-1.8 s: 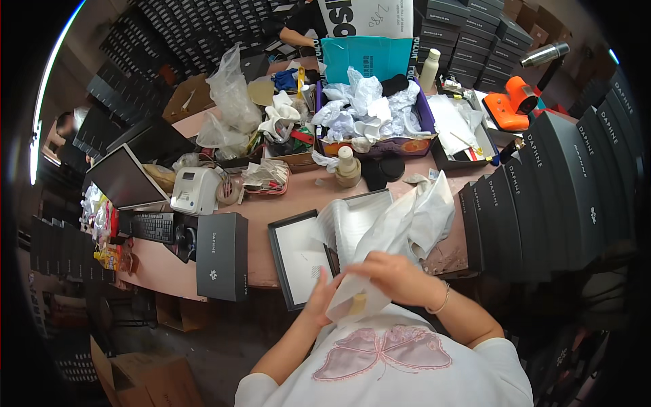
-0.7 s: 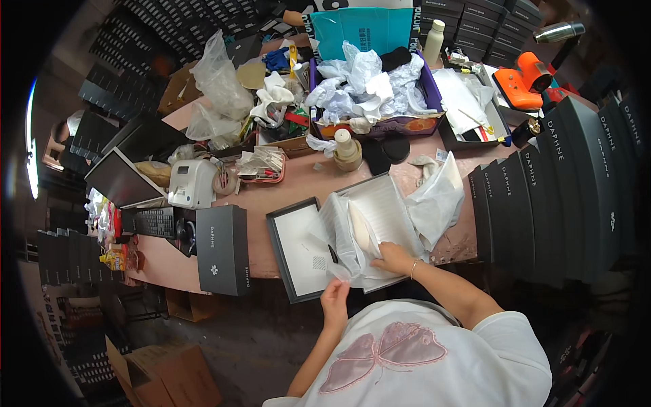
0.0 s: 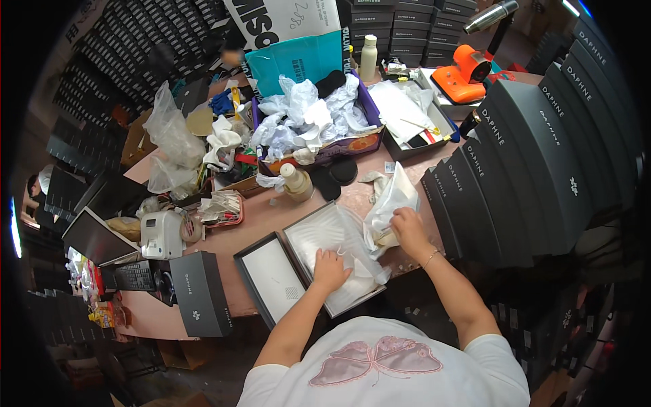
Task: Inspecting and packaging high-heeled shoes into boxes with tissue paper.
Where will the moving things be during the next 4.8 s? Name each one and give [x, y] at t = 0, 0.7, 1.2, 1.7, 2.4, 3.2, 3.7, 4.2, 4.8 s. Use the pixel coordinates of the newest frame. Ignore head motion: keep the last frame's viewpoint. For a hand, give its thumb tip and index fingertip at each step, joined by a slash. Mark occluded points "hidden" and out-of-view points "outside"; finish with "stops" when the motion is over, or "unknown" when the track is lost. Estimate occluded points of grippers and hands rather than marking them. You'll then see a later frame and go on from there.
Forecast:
shoe wrapped in white bag: [391, 207] [351, 260] [321, 257] [327, 247] [312, 241] hidden hidden hidden hidden
dark gray shoebox base: [334, 256] [334, 256] [334, 256] [334, 256] [334, 256] [334, 256] [323, 261] [319, 269] [342, 286]
dark gray Daphne shoebox lid: [273, 279] [273, 279] [273, 279] [273, 279] [273, 279] [261, 270] [323, 250] [309, 255] [321, 267]
ribbed white tissue paper: [336, 249] [313, 252] [313, 252] [364, 243] [355, 248] [329, 255] hidden hidden hidden
left hand: [347, 271]/[340, 259] [357, 279]/[360, 256] [289, 247]/[259, 230] [352, 246]/[329, 239] [345, 239]/[324, 233] [276, 325]/[283, 314] [306, 280]/[311, 277] [284, 271]/[291, 268] [306, 296]/[315, 289]
right hand: [393, 227]/[394, 222] [373, 278]/[372, 271] [342, 289]/[343, 265] [377, 239]/[378, 231] [403, 227]/[401, 222] [334, 277]/[335, 246] [345, 249]/[352, 244] [335, 254]/[339, 253] [350, 293]/[357, 264]

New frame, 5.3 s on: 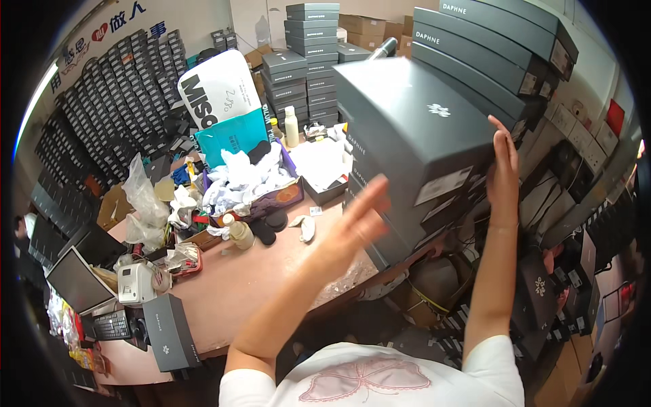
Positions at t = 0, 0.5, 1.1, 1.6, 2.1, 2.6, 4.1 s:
dark gray Daphne shoebox lid: [166, 333] [169, 334] [224, 312] [248, 279] [206, 311] [173, 291] [173, 291]
dark gray shoebox base: [188, 331] [191, 330] [245, 317] [272, 292] [278, 288] [264, 280] [264, 280]
ribbed white tissue paper: hidden hidden hidden hidden [275, 288] [230, 291] [209, 301]
white paper tags: hidden hidden hidden hidden hidden [241, 265] [263, 314]
left hand: [375, 217]/[379, 183] [168, 362]/[173, 381] [256, 360]/[260, 358] [247, 305]/[259, 306] [211, 325]/[197, 318] [324, 317]/[323, 297] [252, 306]/[256, 303]
right hand: [498, 133]/[495, 117] [332, 304]/[329, 303] [266, 303]/[268, 294] [295, 286]/[301, 292] [303, 300]/[298, 284] [218, 346]/[215, 340] [296, 272]/[289, 272]

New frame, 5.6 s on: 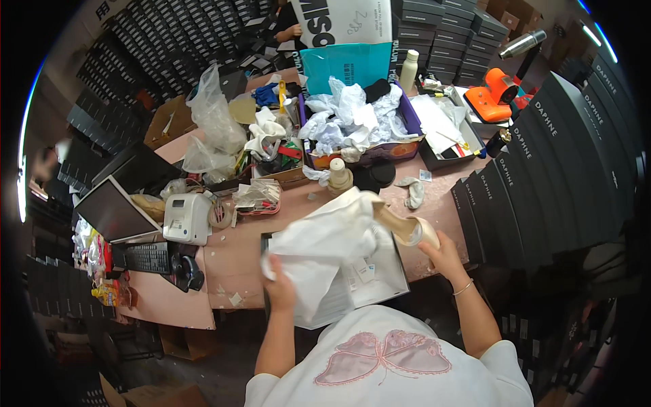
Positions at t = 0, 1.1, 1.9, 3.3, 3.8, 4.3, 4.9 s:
cream high-heeled shoe with bow: [405, 228] [355, 285] [341, 282] [345, 290] [349, 283] [357, 296] [344, 291]
white dust bag: [320, 249] [373, 244] stops
crumpled white paper stuffing: hidden hidden [353, 247] [354, 261] [354, 261] hidden hidden
white foam toe insert: hidden hidden [328, 270] [364, 240] [364, 240] [368, 235] [336, 281]
left hand: [276, 254]/[289, 249] [329, 273]/[352, 266] [315, 269]/[334, 265] [317, 244]/[321, 243] [319, 250]/[329, 245] [326, 275]/[354, 269] [329, 278]/[332, 272]
right hand: [418, 244]/[423, 237] [340, 276]/[343, 265] [357, 263]/[354, 250] [314, 281]/[314, 256] [326, 289]/[320, 271] [370, 244]/[368, 237] [348, 286]/[344, 277]

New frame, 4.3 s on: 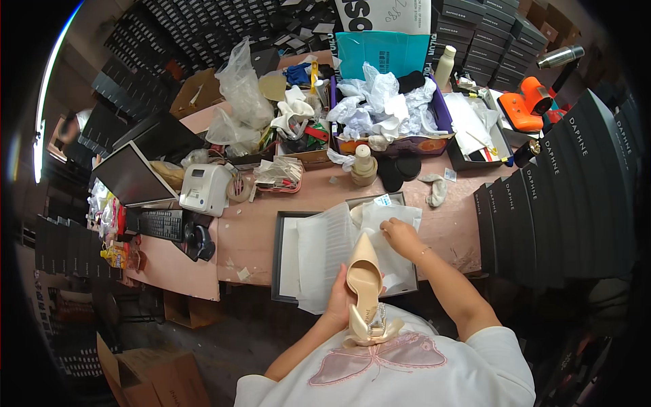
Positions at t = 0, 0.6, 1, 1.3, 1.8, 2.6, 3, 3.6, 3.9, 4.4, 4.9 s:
ribbed white tissue paper: [323, 254] [323, 254] [323, 254] [323, 254] [323, 254] [323, 254] [323, 254] [323, 254] [323, 254] [361, 246] [331, 249]
cream high-heeled shoe with bow: [365, 287] [354, 281] [342, 284] [345, 283] [351, 281] [354, 285] [351, 281] [281, 251] stops
white dust bag: [392, 239] [392, 239] [392, 239] [392, 239] [392, 239] [392, 239] [392, 239] [378, 251] [374, 266] hidden hidden
shoe wrapped in white bag: [358, 214] [358, 214] [358, 214] [358, 214] [358, 214] [358, 214] [358, 214] [358, 214] [358, 214] [358, 214] [373, 245]
crumpled white paper stuffing: hidden hidden hidden [348, 270] [341, 263] [341, 263] [341, 257] hidden hidden hidden hidden
white foam toe insert: [386, 227] [347, 270] [332, 272] [331, 270] hidden hidden hidden hidden hidden hidden hidden
left hand: [337, 261]/[367, 260] [340, 265]/[344, 259] [333, 274]/[337, 270] [323, 268]/[339, 265] [340, 265]/[338, 258] [332, 265]/[348, 262] [337, 263]/[347, 260] [381, 280]/[377, 267] [390, 290]/[378, 273] [391, 266]/[382, 244] [421, 300]/[424, 292]
right hand: [386, 236]/[386, 229] [358, 276]/[355, 266] [358, 237]/[359, 220] [364, 264]/[353, 254] [347, 265]/[348, 254] [347, 277]/[348, 270] [340, 265]/[345, 235] [391, 245]/[391, 238] [392, 228]/[390, 221] [422, 213]/[419, 212] [387, 221]/[383, 202]

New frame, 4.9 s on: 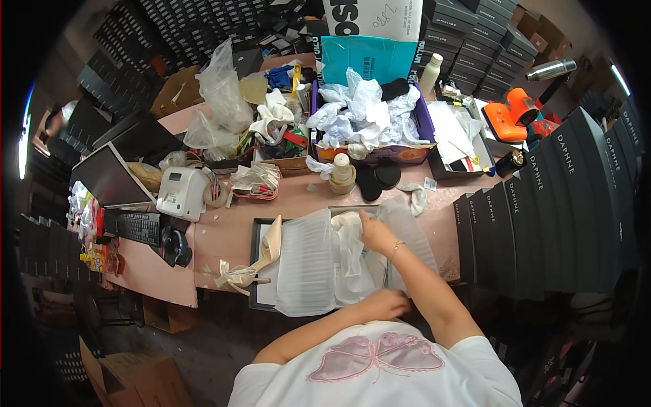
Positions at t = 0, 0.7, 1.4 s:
shoe wrapped in white bag: [351, 254] [351, 241] [334, 231]
left hand: [399, 310]/[403, 302] [342, 242]/[358, 239] [282, 216]/[294, 208]
right hand: [365, 231]/[362, 212] [369, 231]/[367, 225] [367, 294]/[363, 258]

